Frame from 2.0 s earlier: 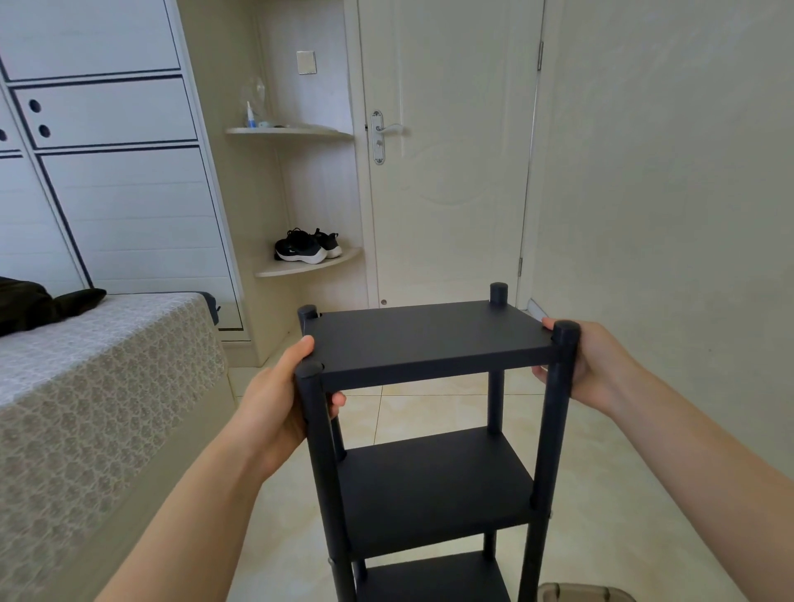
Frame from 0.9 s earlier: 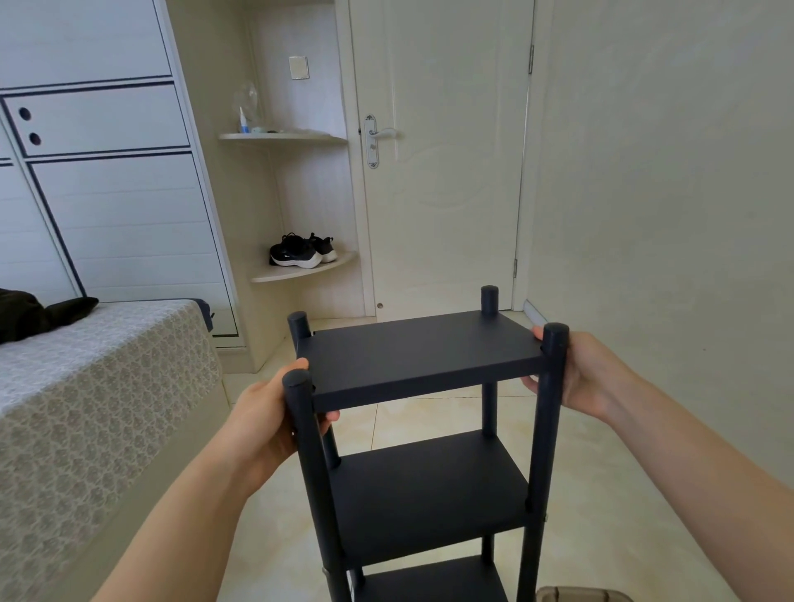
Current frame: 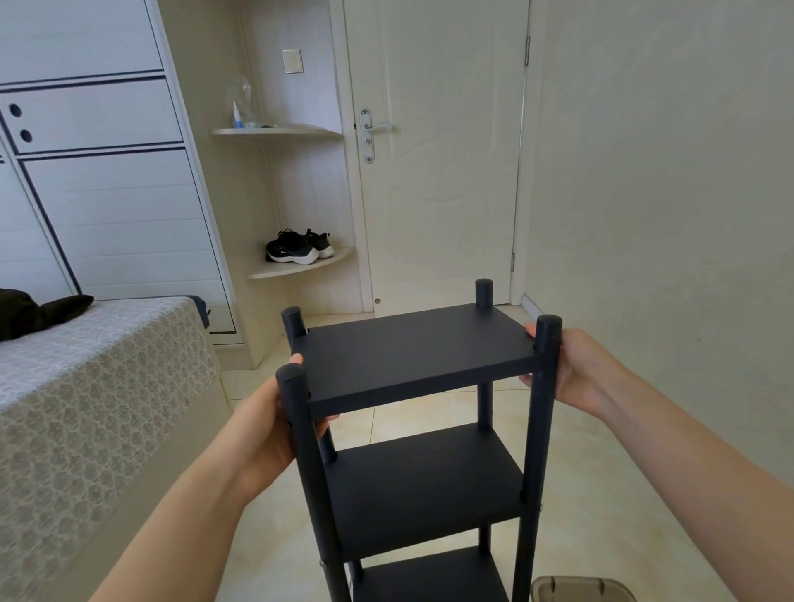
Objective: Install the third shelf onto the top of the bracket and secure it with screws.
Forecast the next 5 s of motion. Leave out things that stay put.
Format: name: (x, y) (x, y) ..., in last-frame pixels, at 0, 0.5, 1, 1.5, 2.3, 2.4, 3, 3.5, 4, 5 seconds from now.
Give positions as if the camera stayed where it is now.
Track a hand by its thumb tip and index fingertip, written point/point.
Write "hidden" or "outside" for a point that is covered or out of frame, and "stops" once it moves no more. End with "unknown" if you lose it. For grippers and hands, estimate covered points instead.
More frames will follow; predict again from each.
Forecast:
black shelf rack frame: (422, 482) (417, 485) (393, 469) (423, 456) (425, 480) (423, 478) (411, 481) (411, 487) (412, 485) (395, 481)
black shelf panel: (416, 351) (410, 356) (378, 344) (393, 328) (401, 336) (400, 334) (388, 334) stops
left hand: (307, 357)/(323, 368) (320, 371)/(327, 382) (307, 356)/(315, 371) (382, 354)/(400, 360) (404, 370)/(412, 371) (405, 369)/(413, 372) (402, 369)/(411, 369) (401, 373)/(408, 370) (402, 375)/(398, 378) (373, 373)/(357, 360)
right hand: (526, 336)/(519, 336) (540, 344)/(516, 340) (528, 331)/(513, 335) (431, 379)/(427, 362) (421, 385)/(411, 374) (419, 384)/(409, 375) (426, 383)/(410, 375) (425, 382)/(407, 381) (450, 346)/(449, 339) (420, 375)/(409, 379)

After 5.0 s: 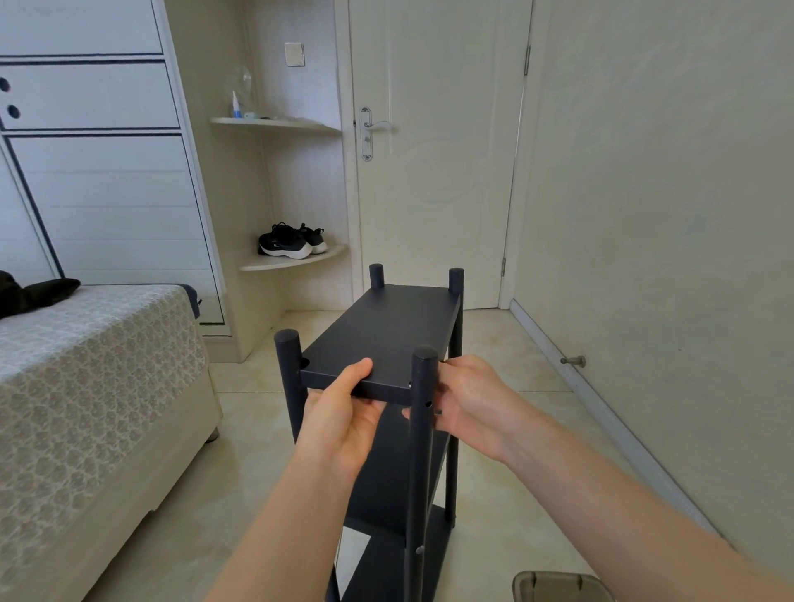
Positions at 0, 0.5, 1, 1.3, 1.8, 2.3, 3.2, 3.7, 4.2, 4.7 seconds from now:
black shelf rack frame: (392, 472) (393, 473) (393, 472) (394, 471) (409, 473) (419, 472) (447, 485) (449, 486) (451, 482) (458, 478)
black shelf panel: (385, 330) (386, 332) (385, 330) (388, 330) (393, 331) (398, 333) (421, 355) (424, 355) (423, 360) (431, 362)
left hand: (374, 365)/(357, 353) (374, 365)/(356, 354) (374, 364)/(355, 356) (379, 365)/(358, 354) (400, 369)/(396, 366) (419, 389)/(430, 393) (442, 396)/(453, 399) (444, 396)/(452, 397) (442, 396)/(449, 387) (450, 397)/(462, 389)
right hand: (420, 369)/(408, 373) (422, 366)/(405, 381) (419, 364)/(407, 377) (420, 368)/(409, 377) (427, 365)/(425, 379) (495, 420)/(494, 422) outside outside outside outside

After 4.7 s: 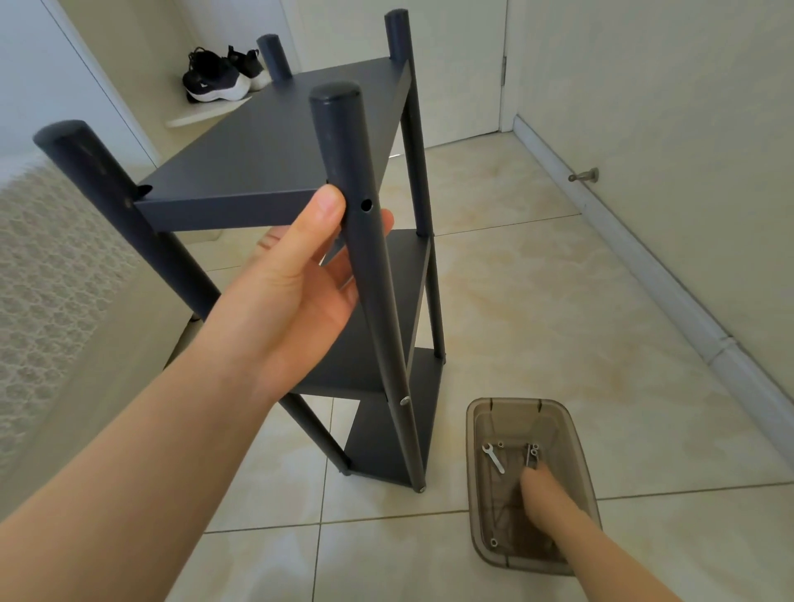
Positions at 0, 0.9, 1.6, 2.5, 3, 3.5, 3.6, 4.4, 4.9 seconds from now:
black shelf rack frame: (366, 320) (368, 315) (336, 333) (319, 346) (331, 346) (298, 352) (299, 354) (310, 354) (309, 356)
black shelf panel: (285, 137) (283, 145) (261, 117) (239, 110) (247, 112) (209, 90) (209, 94) (232, 104) (229, 103)
left hand: (333, 197)/(361, 184) (334, 197)/(363, 186) (345, 207)/(364, 200) (279, 180)/(348, 214) (271, 171)/(344, 231) (264, 161)/(319, 186) (264, 161)/(319, 184) (274, 172)/(338, 211) (277, 177)/(346, 208)
right hand: (531, 486)/(526, 473) (533, 481)/(523, 474) (495, 388)/(492, 384) (369, 232)/(374, 216) (362, 248)/(365, 234) (352, 242)/(352, 228) (347, 241)/(346, 223) (343, 226)/(345, 217) (334, 224)/(361, 222)

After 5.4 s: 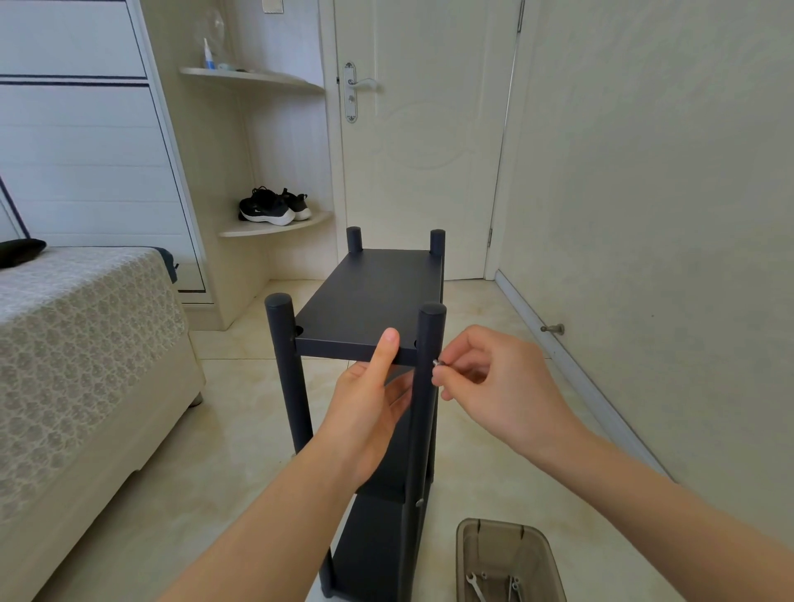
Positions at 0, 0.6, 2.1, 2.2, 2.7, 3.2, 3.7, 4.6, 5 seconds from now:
black shelf rack frame: (395, 444) (395, 446) (379, 442) (379, 442) (380, 431) (378, 428) (395, 428) (425, 417) (430, 415)
black shelf panel: (375, 294) (377, 294) (364, 299) (362, 299) (369, 294) (371, 295) (380, 303) (410, 325) (416, 326)
silver screw: (440, 364) (438, 363) (401, 371) (396, 371) (391, 363) (390, 362) (389, 359) (408, 367) (410, 367)
left hand: (395, 336)/(428, 356) (399, 333)/(429, 351) (400, 381)/(386, 357) (398, 382)/(384, 356) (393, 375)/(376, 340) (391, 371)/(371, 346) (384, 363)/(379, 352) (403, 371)/(408, 375) (411, 375)/(410, 369)
right hand: (430, 367)/(439, 364) (440, 359)/(440, 364) (393, 375)/(389, 312) (395, 375)/(386, 317) (384, 359)/(390, 311) (438, 390)/(430, 371) (495, 546)/(491, 545) (488, 586)/(484, 584) (484, 581)/(479, 576)

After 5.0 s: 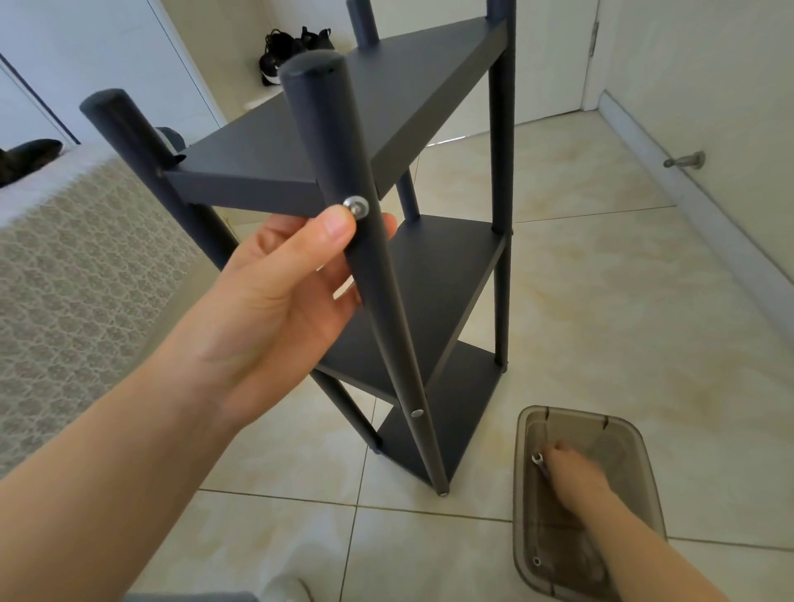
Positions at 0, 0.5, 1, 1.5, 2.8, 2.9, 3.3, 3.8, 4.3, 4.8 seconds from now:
black shelf rack frame: (404, 298) (410, 294) (408, 296) (382, 327) (347, 326) (344, 326) (318, 295) (240, 255) (219, 310) (277, 358)
black shelf panel: (347, 108) (350, 102) (347, 101) (326, 105) (307, 51) (305, 47) (273, 52) (142, 79) (89, 213) (177, 372)
silver screw: (355, 207) (355, 207) (357, 209) (378, 226) hidden hidden hidden hidden hidden (201, 418)
small metal nut: hidden hidden hidden hidden (432, 118) (424, 120) (380, 104) (212, 86) (136, 203) (195, 363)
left hand: (357, 225)/(357, 213) (339, 215)/(356, 227) (367, 225)/(358, 227) (356, 235)/(359, 203) (360, 199)/(301, 100) (358, 196)/(343, 82) (311, 168)/(318, 125) (165, 139)/(161, 98) (94, 252)/(83, 222) (197, 420)/(193, 399)
right hand: (552, 465)/(548, 458) (558, 472)/(542, 452) (574, 472)/(562, 469) (567, 408)/(559, 413) (439, 107)/(394, 126) (430, 106)/(386, 121) (379, 76)/(351, 106) (209, 67)/(203, 101) (131, 188)/(124, 207) (189, 354)/(190, 364)

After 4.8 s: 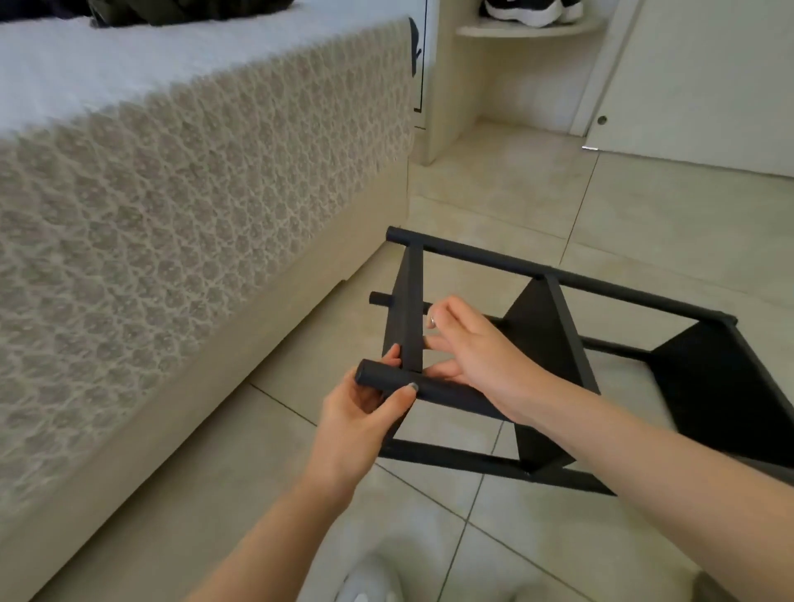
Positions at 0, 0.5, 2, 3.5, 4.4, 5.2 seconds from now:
black shelf rack frame: (546, 366) (519, 407) (515, 400) stops
black shelf panel: (406, 323) (391, 394) stops
silver screw: (413, 387) (394, 473) (391, 503) stops
small metal nut: (432, 323) (405, 417) (404, 473) hidden hidden hidden
left hand: (411, 390)/(405, 360) (392, 476)/(387, 458) (392, 500)/(408, 431) (393, 508)/(411, 431) stops
right hand: (433, 309)/(421, 320) (404, 400)/(401, 408) (407, 472)/(394, 474) (395, 487)/(387, 496) stops

